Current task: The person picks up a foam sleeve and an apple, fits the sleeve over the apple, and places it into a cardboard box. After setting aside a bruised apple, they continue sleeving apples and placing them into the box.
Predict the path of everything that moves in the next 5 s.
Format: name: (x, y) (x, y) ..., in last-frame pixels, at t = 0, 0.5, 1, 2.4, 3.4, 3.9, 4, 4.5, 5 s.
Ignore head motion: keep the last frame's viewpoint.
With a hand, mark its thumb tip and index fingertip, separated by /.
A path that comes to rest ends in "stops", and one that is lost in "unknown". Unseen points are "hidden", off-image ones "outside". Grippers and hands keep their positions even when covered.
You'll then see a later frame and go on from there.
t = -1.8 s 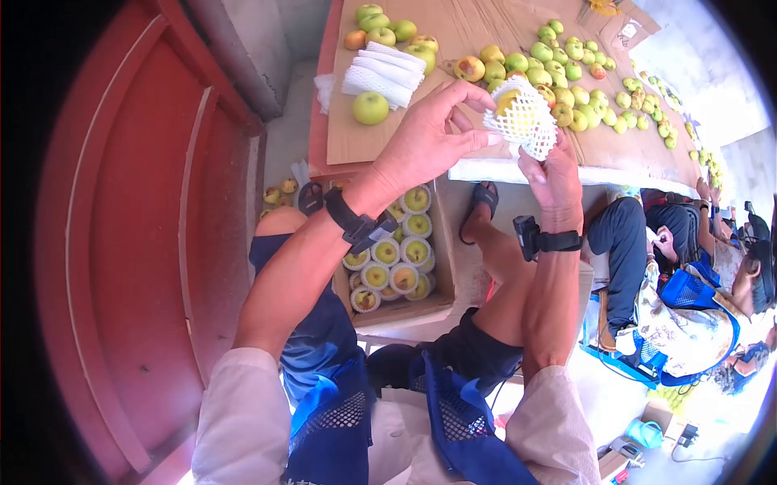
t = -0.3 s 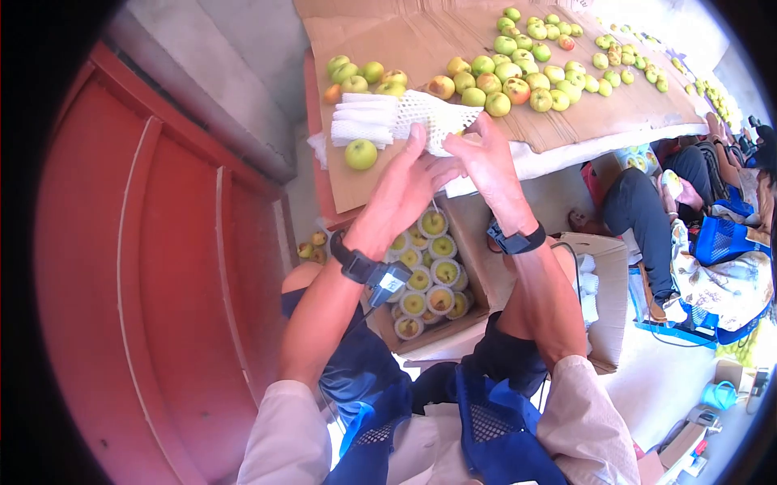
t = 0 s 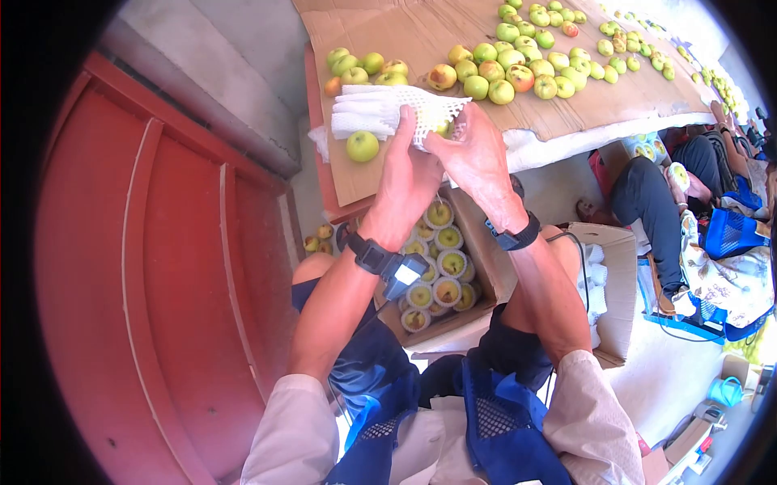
yellow-green apple: (435, 121) (430, 129) (405, 127) (447, 159) (454, 140) (415, 141) (411, 137) (401, 136) (424, 148)
white foam net sleeve: (431, 114) (428, 120) (408, 119) (451, 151) (459, 132) (420, 133) (418, 127) (419, 133) (438, 148)
left hand: (406, 108)/(436, 103) (407, 106)/(428, 103) (378, 100)/(401, 96) (443, 124)/(460, 134) (426, 122)/(457, 126) (377, 117)/(420, 116) (369, 113)/(412, 108) (358, 105)/(399, 101) (408, 111)/(425, 125)
right hand: (428, 136)/(451, 121) (423, 145)/(449, 126) (454, 120)/(453, 113) (462, 116)/(448, 116) (481, 99)/(466, 105) (451, 104)/(439, 100) (470, 98)/(447, 92) (456, 135)/(448, 109) (450, 128)/(442, 121)

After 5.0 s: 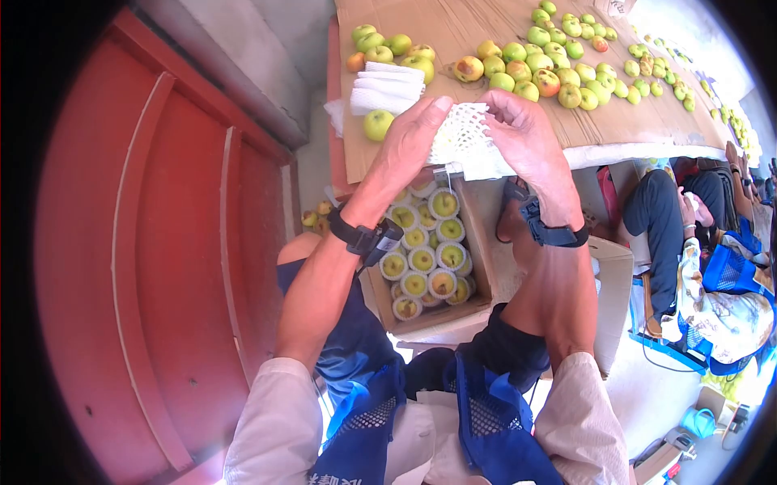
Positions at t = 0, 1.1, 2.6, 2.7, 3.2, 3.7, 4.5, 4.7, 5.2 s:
yellow-green apple: (452, 136) (459, 156) (499, 178) (497, 178) (491, 179) (487, 164) (487, 176) (486, 169) (470, 133)
white foam net sleeve: (465, 138) (468, 159) (498, 187) (498, 188) (492, 188) (484, 175) (484, 182) (482, 175) (467, 141)
left hand: (443, 96)/(454, 113) (452, 114)/(471, 136) (468, 165)/(496, 158) (471, 172)/(501, 159) (471, 173)/(501, 157) (466, 159)/(492, 148) (458, 184)/(491, 133) (454, 181)/(491, 139) (439, 157)/(456, 103)
right hand: (479, 121)/(472, 112) (473, 132)/(470, 128) (470, 164)/(475, 146) (470, 165)/(474, 146) (474, 167)/(471, 146) (494, 156)/(483, 135) (502, 148)/(499, 149) (504, 141)/(497, 143) (505, 149)/(496, 142)

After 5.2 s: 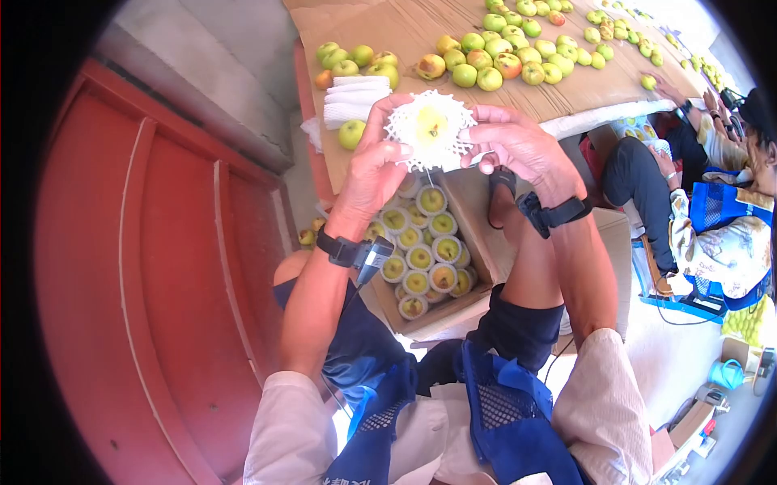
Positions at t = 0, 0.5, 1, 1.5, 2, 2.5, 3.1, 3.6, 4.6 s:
yellow-green apple: (431, 125) (415, 114) (403, 109) (391, 106) (385, 102) (398, 109) (438, 124) (449, 117) (446, 116)
white foam net sleeve: (430, 132) (417, 122) (404, 118) (394, 115) (389, 112) (398, 118) (431, 131) (446, 123) (443, 123)
left hand: (404, 152)/(413, 100) (396, 140)/(388, 91) (387, 139)/(378, 88) (367, 125)/(368, 83) (351, 112)/(373, 80) (361, 112)/(387, 86) (393, 114)/(426, 114) (365, 109)/(388, 109) (352, 107)/(373, 105)
right hand: (467, 133)/(459, 128) (462, 116)/(445, 113) (451, 113)/(438, 112) (434, 111)/(424, 109) (429, 118)/(441, 113) (425, 130)/(434, 89) (437, 151)/(433, 92) (445, 133)/(453, 91) (452, 135)/(426, 100)

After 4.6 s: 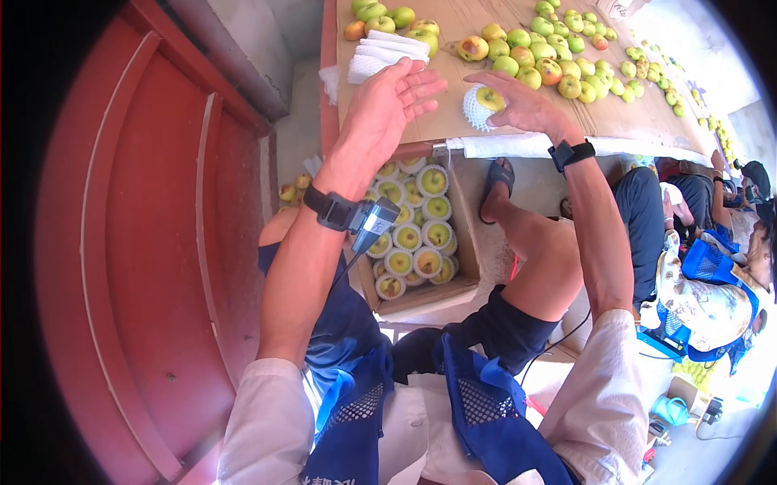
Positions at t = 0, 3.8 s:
yellow-green apple: (488, 102) (367, 233)
white foam net sleeve: (482, 108) (368, 235)
left hand: (405, 61)/(425, 66) (285, 63)/(315, 56)
right hand: (488, 123)/(471, 79) (373, 243)/(380, 225)

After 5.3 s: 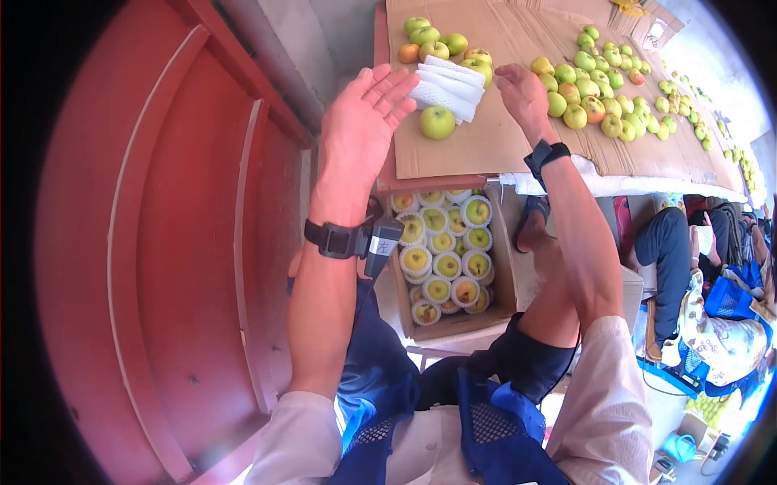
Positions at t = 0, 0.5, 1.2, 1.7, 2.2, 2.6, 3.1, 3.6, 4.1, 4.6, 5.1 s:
white foam net sleeve: (455, 68) (456, 63) (475, 63) (508, 92) (552, 112) (562, 129) (566, 130) (553, 133) (545, 148) (535, 141) (484, 91)
left hand: (367, 72)/(390, 70) (380, 72)/(402, 70) (480, 76)/(476, 72) (509, 97)/(504, 89) (521, 116)/(536, 99) (527, 124)/(552, 110) (534, 144)/(554, 112) (543, 161)/(538, 101) (533, 163)/(546, 129) (517, 160)/(518, 141) (493, 105)/(490, 90)
right hand: (497, 78)/(499, 72) (483, 77)/(488, 74) (512, 94)/(517, 96) (543, 113)/(539, 122) (568, 114)/(552, 120) (566, 133)/(552, 127) (569, 130)/(556, 120) (551, 133)/(542, 122) (543, 144)/(537, 135) (559, 139)/(546, 131) (547, 96)/(539, 67)

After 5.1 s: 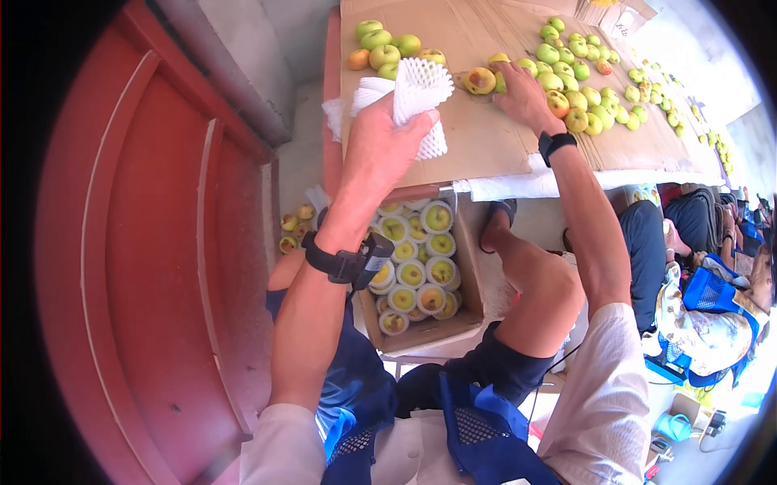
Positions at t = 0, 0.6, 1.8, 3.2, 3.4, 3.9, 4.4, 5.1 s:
white foam net sleeve: (421, 103) (391, 95) (377, 97) (381, 100) (380, 99) (377, 98) stops
bruised yellow-red apple: (480, 81) (472, 71) (506, 117) (470, 140) (471, 140) (472, 141) (470, 139) (504, 120)
left hand: (433, 116)/(432, 99) (404, 102)/(405, 88) (395, 100)/(395, 90) (401, 103)/(397, 92) (401, 103)/(396, 90) (395, 102)/(390, 88) stops
right hand: (503, 95)/(494, 65) (476, 85)/(473, 61) (491, 129)/(501, 104) (462, 160)/(475, 123) (463, 159)/(476, 122) (463, 159)/(475, 125) (459, 157)/(477, 122) (530, 103)/(492, 110)

